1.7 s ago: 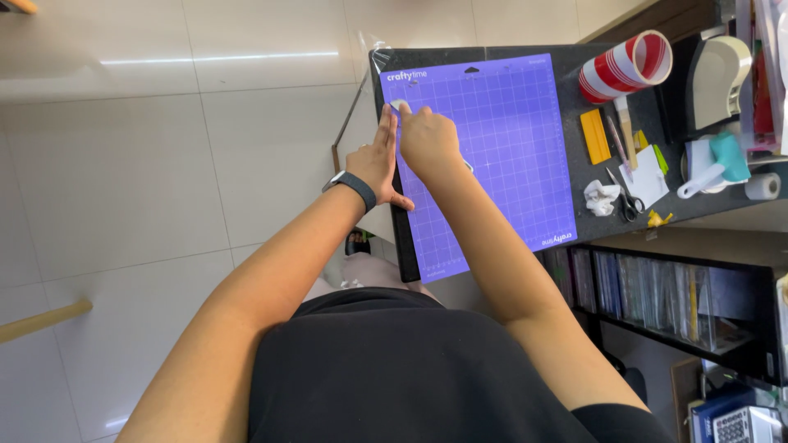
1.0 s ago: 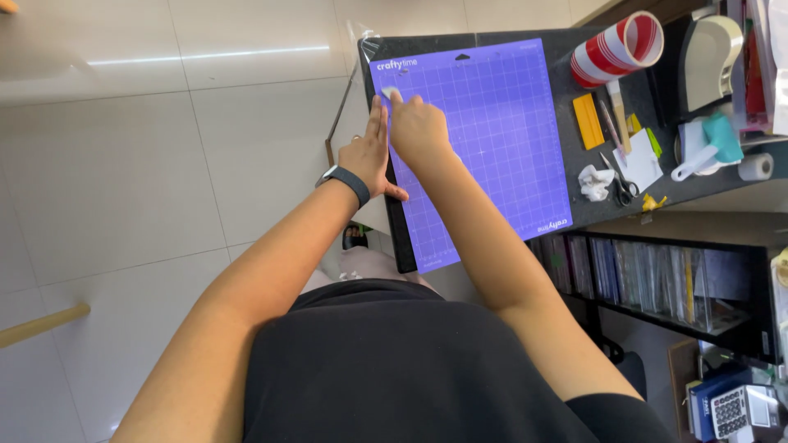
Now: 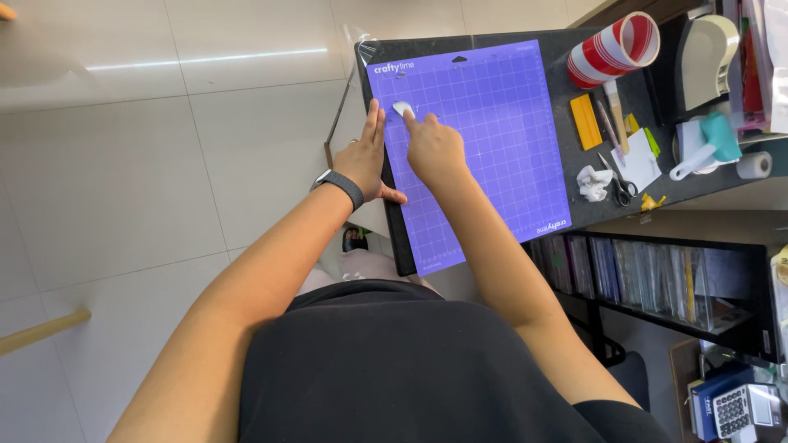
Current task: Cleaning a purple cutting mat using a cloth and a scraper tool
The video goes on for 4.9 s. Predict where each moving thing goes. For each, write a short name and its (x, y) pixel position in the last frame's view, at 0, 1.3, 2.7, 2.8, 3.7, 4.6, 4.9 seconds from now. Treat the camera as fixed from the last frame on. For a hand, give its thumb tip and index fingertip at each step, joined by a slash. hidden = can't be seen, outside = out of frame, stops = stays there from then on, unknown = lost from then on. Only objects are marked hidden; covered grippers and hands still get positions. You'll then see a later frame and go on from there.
white-handled metal scraper: (426, 137) (420, 153) (457, 176) (448, 141) (465, 149) (466, 121) (483, 157)
right hand: (425, 139)/(407, 117) (414, 155)/(399, 132) (457, 182)/(437, 154) (445, 150)/(427, 120) (463, 157)/(444, 129) (465, 130)/(446, 102) (483, 162)/(459, 137)

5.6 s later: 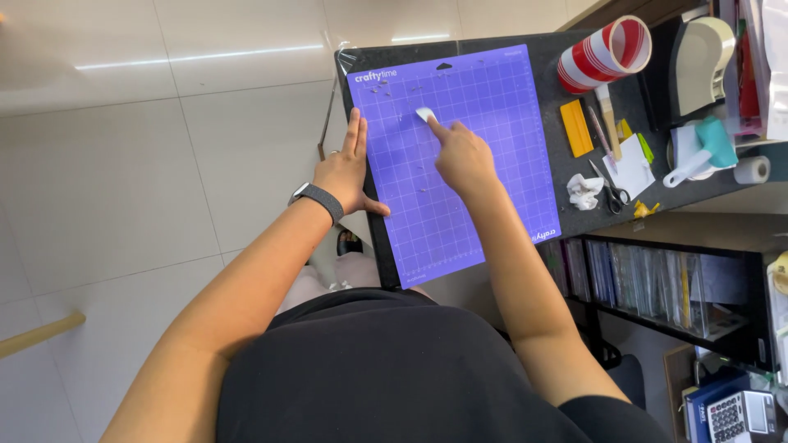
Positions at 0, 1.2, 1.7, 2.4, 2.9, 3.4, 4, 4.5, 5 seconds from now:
purple cutting mat: (465, 164) (465, 164) (465, 164) (447, 214) (437, 208) (444, 199) (416, 209) (409, 211) (406, 209)
white-handled metal scraper: (452, 143) (446, 120) (462, 149) hidden hidden (577, 266) (548, 171) stops
crumpled white cloth: (584, 191) (584, 191) (584, 191) (584, 191) (584, 191) (584, 191) (582, 188) (507, 128) (458, 119)
left hand: (389, 219)/(361, 123) (388, 217)/(361, 123) (390, 221)/(362, 124) (358, 212)/(374, 130) (382, 147)/(393, 123) (464, 208)/(462, 132) (447, 220)/(452, 144) (441, 221)/(445, 145) (440, 220)/(443, 132)
right hand: (453, 151)/(428, 123) (443, 124)/(426, 100) (460, 154)/(439, 127) (509, 249)/(546, 236) (457, 285)/(495, 271) (571, 259)/(569, 238) (586, 213)/(585, 175) (523, 140)/(515, 130) (474, 123)/(462, 121)

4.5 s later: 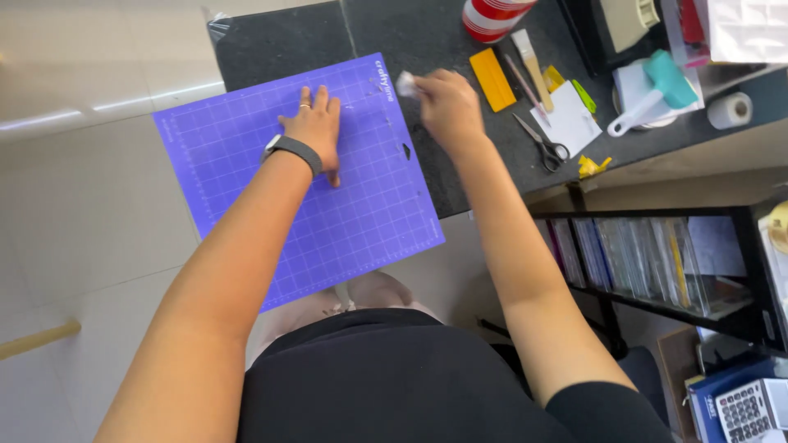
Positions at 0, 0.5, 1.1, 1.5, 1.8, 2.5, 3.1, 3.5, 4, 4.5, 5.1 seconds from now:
crumpled white cloth: (409, 85) (359, 82) (374, 112) (377, 108) (383, 116) (364, 86) (384, 125) (384, 90) (379, 82) (397, 100) (348, 121)
right hand: (422, 94)/(412, 84) (370, 83)/(358, 82) (388, 116)/(377, 115) (382, 113)/(373, 114) (390, 114)/(380, 107) (374, 86)/(365, 84) (391, 125)/(384, 121) (393, 94)/(388, 89) (387, 85)/(381, 82) (407, 100)/(398, 98) (354, 116)/(342, 121)

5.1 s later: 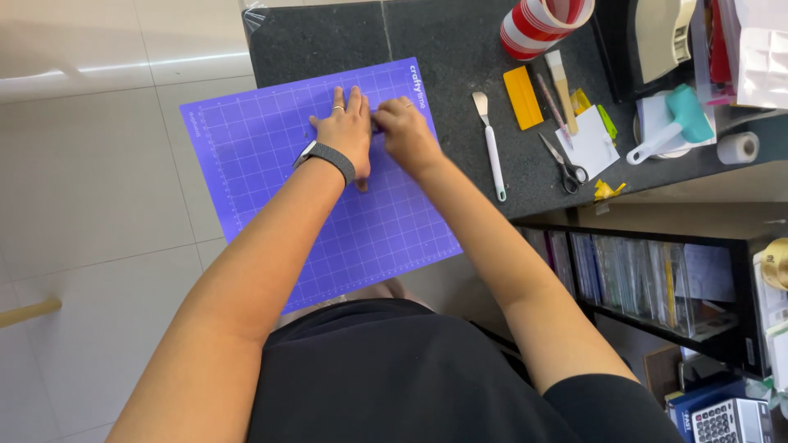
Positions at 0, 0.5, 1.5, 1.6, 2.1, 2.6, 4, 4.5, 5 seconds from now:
crumpled white cloth: (377, 123) (404, 122) (408, 162) (389, 193) (429, 173) (444, 181) (433, 218) (384, 169) (399, 223)
left hand: (359, 180)/(363, 101) (366, 195)/(362, 96) stops
right hand: (385, 120)/(373, 124) (419, 122)/(404, 117) (427, 168)/(407, 163) (402, 193)/(387, 187) (445, 178)/(429, 170) (461, 188)/(448, 177) (451, 227)/(426, 223) (395, 172)/(382, 164) (407, 225)/(395, 225)

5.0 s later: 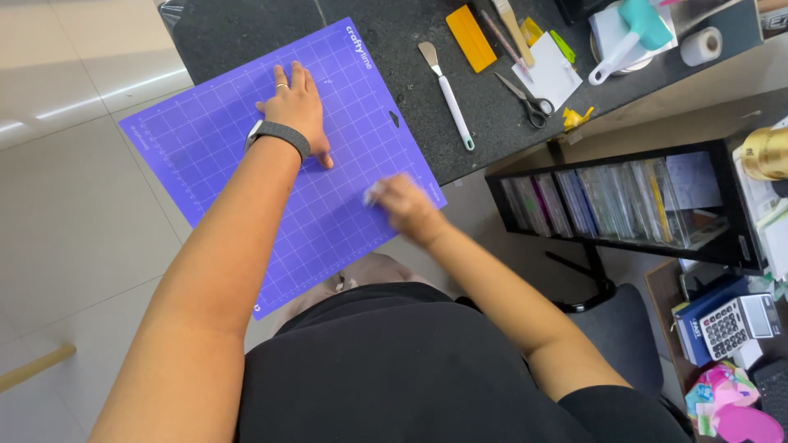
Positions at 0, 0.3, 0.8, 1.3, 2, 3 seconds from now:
purple cutting mat: (288, 166) (288, 166) (288, 166) (288, 166) (290, 174) (329, 177)
crumpled white cloth: (373, 194) (347, 135) (392, 77) (419, 130) (449, 102) (488, 88)
left hand: (334, 169)/(303, 70) (332, 168)/(301, 69) (332, 169)/(300, 70) (332, 167)/(303, 74) (327, 184)/(319, 90) (401, 155)/(407, 135)
right hand: (381, 194)/(370, 197) (361, 141)/(345, 133) (399, 74)/(391, 71) (430, 130)/(423, 125) (448, 111)/(446, 90) (485, 79)/(500, 83)

